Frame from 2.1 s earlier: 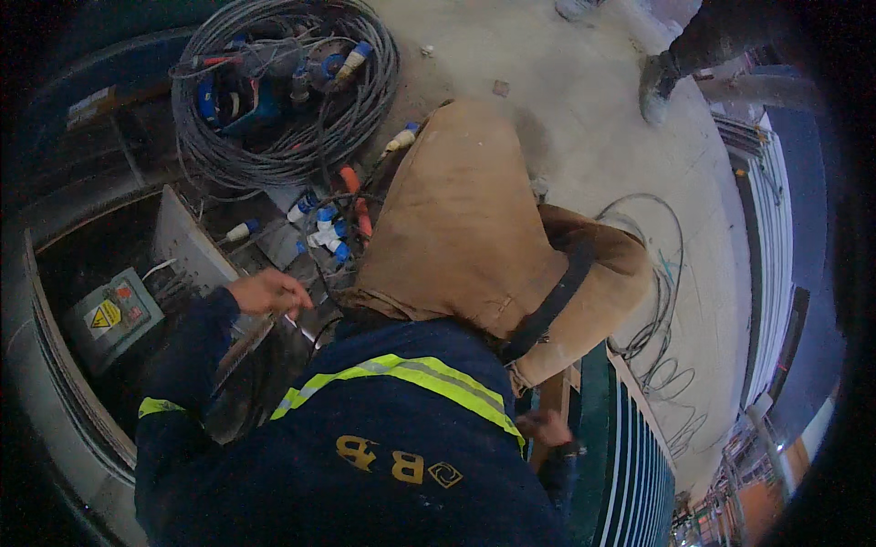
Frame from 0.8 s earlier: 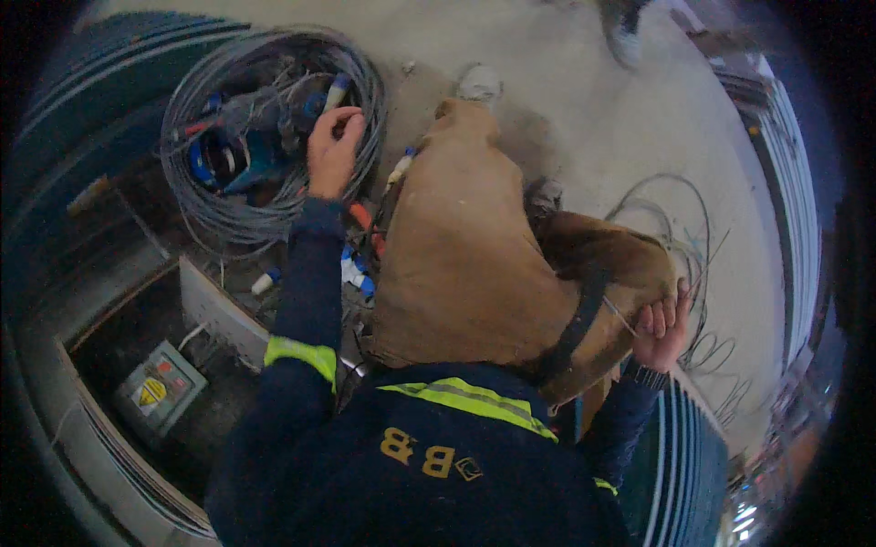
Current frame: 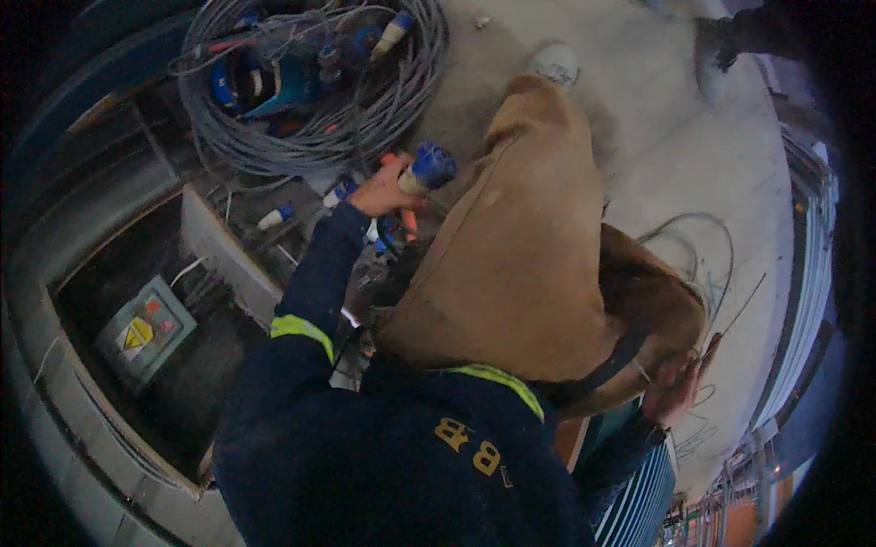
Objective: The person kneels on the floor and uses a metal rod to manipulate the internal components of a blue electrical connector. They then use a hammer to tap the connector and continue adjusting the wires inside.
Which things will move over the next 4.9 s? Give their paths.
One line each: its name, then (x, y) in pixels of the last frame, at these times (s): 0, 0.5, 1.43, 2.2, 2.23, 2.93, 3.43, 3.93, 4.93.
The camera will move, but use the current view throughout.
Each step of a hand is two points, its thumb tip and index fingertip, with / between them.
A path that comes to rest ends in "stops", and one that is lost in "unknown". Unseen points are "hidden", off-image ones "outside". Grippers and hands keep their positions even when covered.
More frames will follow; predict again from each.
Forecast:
blue and white electrical connector: (427, 170) (442, 343) (448, 355) (451, 360) (452, 359) (457, 358) (455, 360) (445, 356) (444, 346)
thin bent metal rod: (684, 372) (579, 421) (566, 411) (574, 423) (575, 423) (561, 412) (545, 413) (542, 417) (528, 421)
left hand: (424, 206)/(422, 168) (449, 381)/(450, 334) (452, 372)/(455, 334) (452, 380)/(456, 338) (452, 379)/(457, 337) (453, 371)/(461, 332) (447, 375)/(461, 336) (438, 386)/(458, 347) (430, 384)/(447, 346)
right hand: (699, 355)/(715, 339) (621, 462)/(613, 440) (603, 439)/(597, 422) (625, 456)/(611, 437) (623, 457)/(610, 438) (598, 440)/(578, 425) (591, 454)/(571, 425) (589, 448)/(564, 431) (570, 461)/(552, 433)

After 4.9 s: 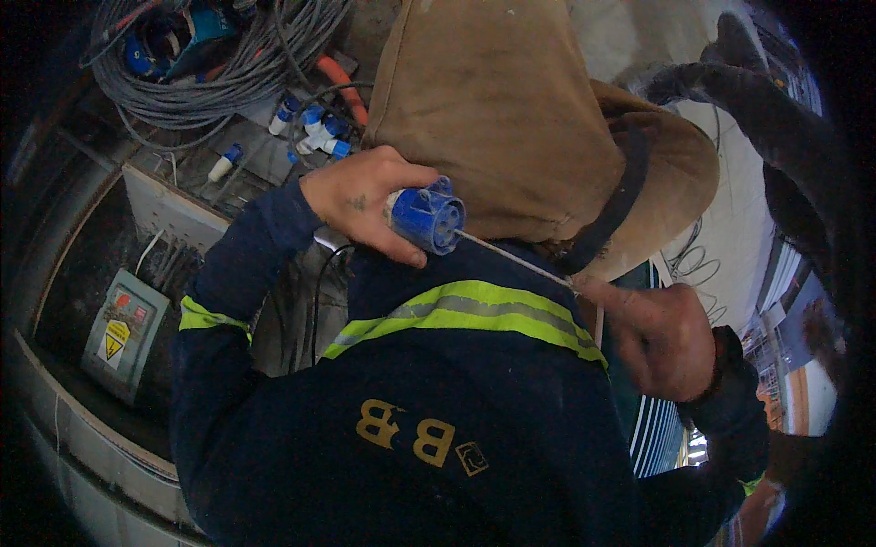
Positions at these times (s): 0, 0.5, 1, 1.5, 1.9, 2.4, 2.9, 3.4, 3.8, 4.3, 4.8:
blue and white electrical connector: (424, 217) (426, 218) (427, 215) (434, 214) (436, 214) (431, 213) (430, 210) (425, 208) (419, 210) (419, 236) (420, 234)
thin bent metal rod: (554, 278) (592, 280) (588, 285) (569, 273) (572, 271) (559, 267) (555, 266) (549, 267) (558, 275) (567, 286) (609, 274)
left hand: (417, 263)/(426, 210) (413, 265)/(437, 209) (413, 264)/(435, 207) (423, 260)/(439, 202) (428, 258)/(438, 199) (421, 256)/(435, 201) (417, 255)/(434, 201) (414, 256)/(424, 213) (407, 269)/(432, 204) (438, 269)/(450, 225) (453, 253)/(444, 238)
right hand: (621, 323)/(589, 286) (686, 341)/(653, 295) (690, 332)/(651, 297) (654, 308)/(614, 280) (644, 301)/(605, 280) (625, 298)/(597, 266) (633, 303)/(589, 259) (633, 318)/(592, 264) (652, 299)/(619, 248) (637, 290)/(615, 255) (648, 286)/(682, 249)

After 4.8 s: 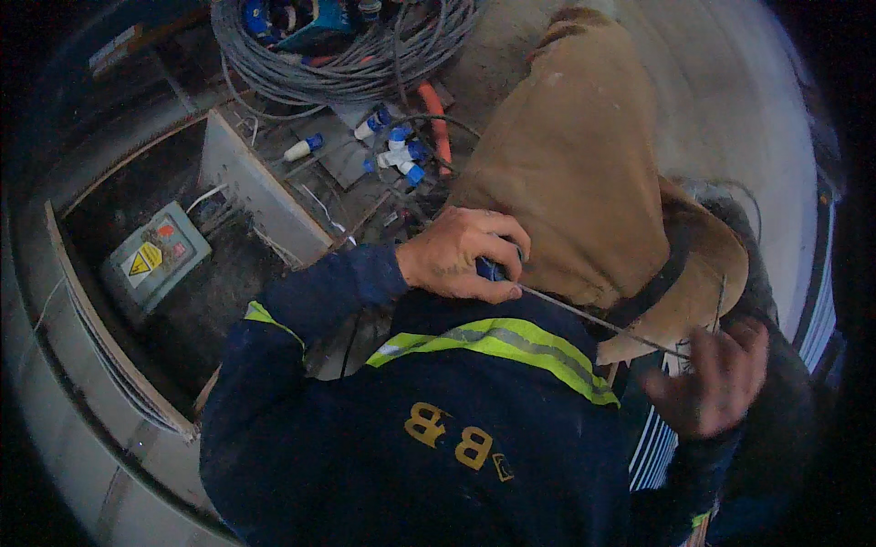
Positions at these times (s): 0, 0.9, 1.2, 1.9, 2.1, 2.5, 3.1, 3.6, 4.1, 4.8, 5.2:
thin bent metal rod: (641, 339) (650, 335) (649, 327) (645, 342) (647, 332) (652, 331) (661, 331) (637, 352) (648, 339) (649, 337) (639, 357)
right hand: (669, 356)/(704, 330) (715, 334)/(710, 341) (693, 393)/(708, 341) (679, 403)/(687, 366) (691, 365)/(706, 324) (725, 331)/(702, 339) (744, 370)/(722, 339) (670, 405)/(679, 369) (726, 345)/(713, 341) (706, 408)/(695, 368) (687, 379)/(705, 342)

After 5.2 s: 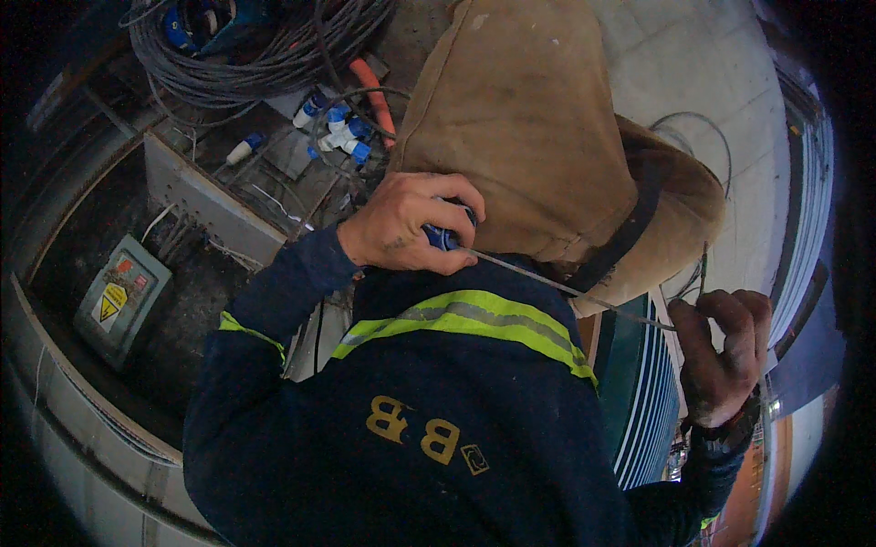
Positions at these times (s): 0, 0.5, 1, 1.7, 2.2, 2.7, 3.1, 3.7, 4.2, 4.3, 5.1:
blue and white electrical connector: (442, 231) (444, 232) (446, 231) (442, 232) (443, 218) (431, 228) (436, 218) stops
thin bent metal rod: (620, 313) (625, 289) (626, 289) (629, 297) (638, 293) (631, 275) (626, 278) (632, 272) (637, 249) (634, 249) (631, 265)
left hand: (464, 257)/(457, 241) (468, 256)/(458, 241) (468, 255)/(460, 241) (462, 258)/(457, 240) (447, 275)/(480, 177) (434, 259)/(406, 200) (442, 249)/(426, 190) stops
right hand: (677, 330)/(691, 291) (689, 315)/(693, 283) (709, 368)/(680, 316) (705, 297)/(688, 289) (702, 347)/(696, 311) (719, 332)/(688, 292) (679, 299)/(688, 271) (696, 282)/(708, 260) (706, 294)/(724, 283) (706, 303)/(713, 300) (689, 319)/(697, 279)

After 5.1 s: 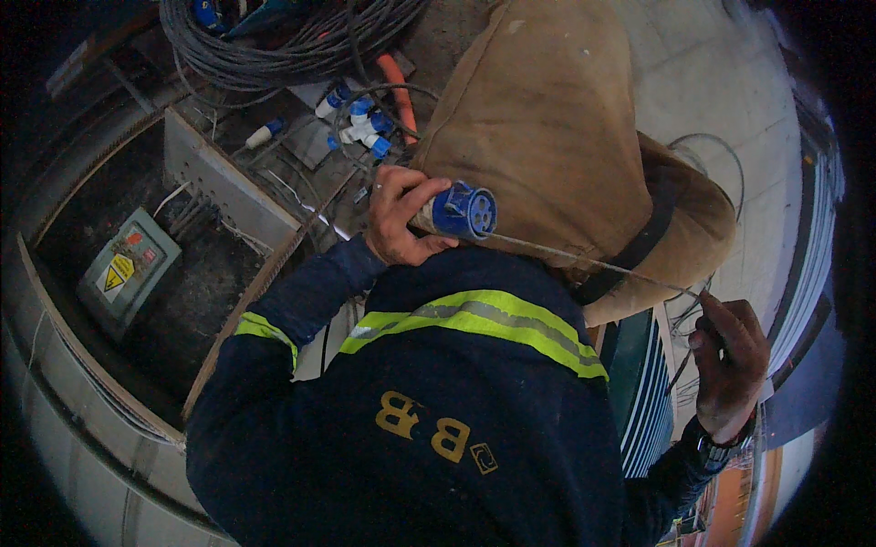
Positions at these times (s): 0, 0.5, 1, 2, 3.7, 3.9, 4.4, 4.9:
blue and white electrical connector: (454, 212) (455, 213) (455, 213) (452, 214) (461, 224) (462, 228) stops
thin bent metal rod: (643, 278) (657, 255) (654, 254) (649, 291) (706, 279) (644, 280) (506, 149) (513, 150)
left hand: (459, 243)/(444, 183) (459, 244)/(445, 184) (459, 245)/(445, 184) (455, 245)/(441, 184) (460, 264)/(445, 188) (462, 265)/(448, 195) (463, 256)/(455, 201) (466, 257)/(463, 199)
right hand: (695, 335)/(706, 296) (717, 314)/(718, 279) (719, 307)/(713, 279) (714, 300)/(724, 277) (714, 353)/(723, 331) (636, 450)/(636, 439) (464, 266)/(475, 200) (481, 264)/(481, 201)

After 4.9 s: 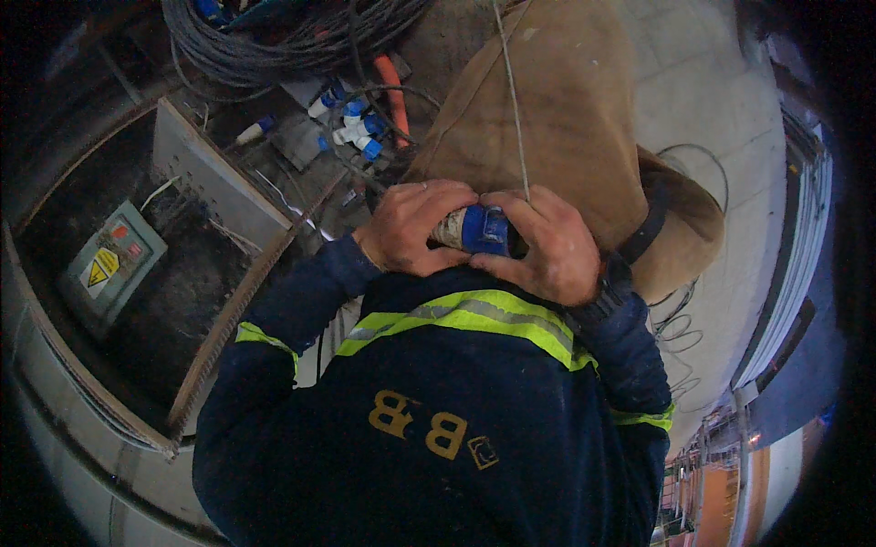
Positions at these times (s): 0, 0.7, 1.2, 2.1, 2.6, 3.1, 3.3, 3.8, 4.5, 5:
blue and white electrical connector: (474, 228) (445, 231) (405, 231) (428, 241) (433, 238) (434, 239) (440, 239) (450, 238) (444, 232) (441, 227)
thin bent metal rod: (521, 150) (656, 324) (633, 337) (610, 351) (613, 334) (616, 328) (618, 317) (612, 307) (599, 297) (632, 277)
left hand: (470, 255)/(471, 197) (454, 251)/(454, 195) (437, 269)/(420, 190) (427, 280)/(446, 213) (431, 272)/(451, 211) (432, 267)/(451, 211) (438, 264)/(453, 210) (450, 257)/(465, 208) (448, 256)/(461, 204) (442, 255)/(455, 200)
right hand: (488, 262)/(490, 199) (720, 365)/(716, 340) (718, 390)/(713, 372) (686, 395)/(686, 371) (689, 379)/(686, 362) (673, 364)/(664, 353) (666, 352)/(657, 338) (653, 346)/(655, 317) (733, 321)/(749, 332) (749, 289)/(756, 296)

